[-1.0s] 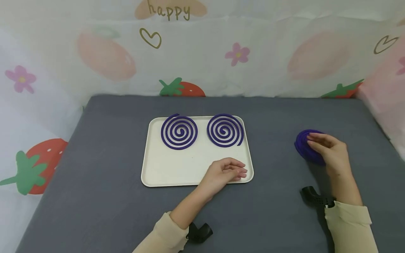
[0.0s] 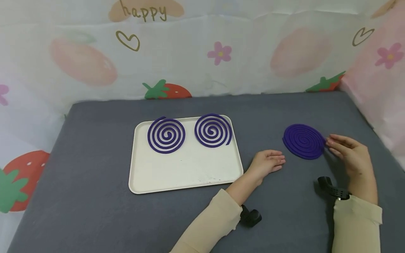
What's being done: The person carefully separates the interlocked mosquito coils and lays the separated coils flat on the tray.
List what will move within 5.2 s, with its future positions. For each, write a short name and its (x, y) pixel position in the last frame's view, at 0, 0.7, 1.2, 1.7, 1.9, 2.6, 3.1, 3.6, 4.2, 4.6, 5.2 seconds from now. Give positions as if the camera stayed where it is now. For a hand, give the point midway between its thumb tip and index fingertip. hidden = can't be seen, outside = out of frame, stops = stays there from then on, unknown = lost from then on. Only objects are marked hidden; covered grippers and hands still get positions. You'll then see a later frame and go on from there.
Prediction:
purple interlocked double mosquito coil: (304, 141) (303, 145) (304, 139) (304, 133) (295, 131) (264, 130) (245, 140) (219, 150) (198, 152) (200, 153) (200, 155)
left hand: (274, 155) (274, 151) (276, 152) (277, 150) (276, 149) (252, 138) (235, 146) (213, 155) (192, 157) stops
right hand: (318, 138) (310, 140) unknown

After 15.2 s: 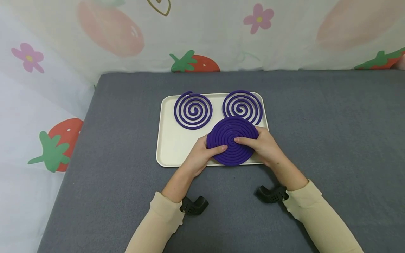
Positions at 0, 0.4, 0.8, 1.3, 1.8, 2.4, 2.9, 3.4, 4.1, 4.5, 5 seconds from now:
left hand: (222, 140) (222, 140) (221, 138) (220, 137) (223, 139) (222, 142) (222, 141) (223, 143) (224, 147) stops

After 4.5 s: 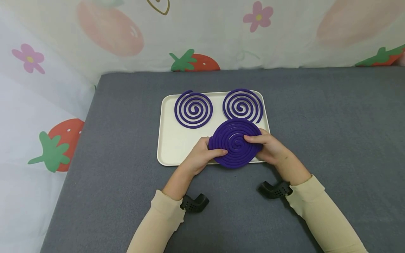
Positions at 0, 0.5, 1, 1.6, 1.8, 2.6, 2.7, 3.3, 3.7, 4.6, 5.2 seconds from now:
purple interlocked double mosquito coil: (235, 143) (235, 143) (236, 143) (235, 143) (235, 143) (236, 144) (237, 145) (237, 144) (236, 144) (232, 137) (232, 136)
left hand: (225, 147) (225, 146) (226, 144) (225, 144) (225, 144) (226, 145) (226, 145) (225, 144) (224, 143) (221, 137) (223, 138)
right hand: (234, 135) (234, 135) (234, 134) (239, 126) (241, 124) (243, 123) (244, 123) (244, 123) (244, 123) (244, 127) (241, 127)

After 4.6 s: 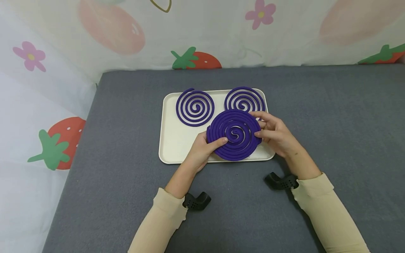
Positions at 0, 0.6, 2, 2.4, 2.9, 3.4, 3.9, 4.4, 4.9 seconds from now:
purple interlocked double mosquito coil: (234, 135) (234, 134) (240, 131) (239, 130) stops
left hand: (223, 135) (224, 137) (221, 136) (220, 132) (220, 132) (219, 131) (218, 129) stops
right hand: (246, 125) (243, 126) (245, 122) (245, 123) (249, 119) stops

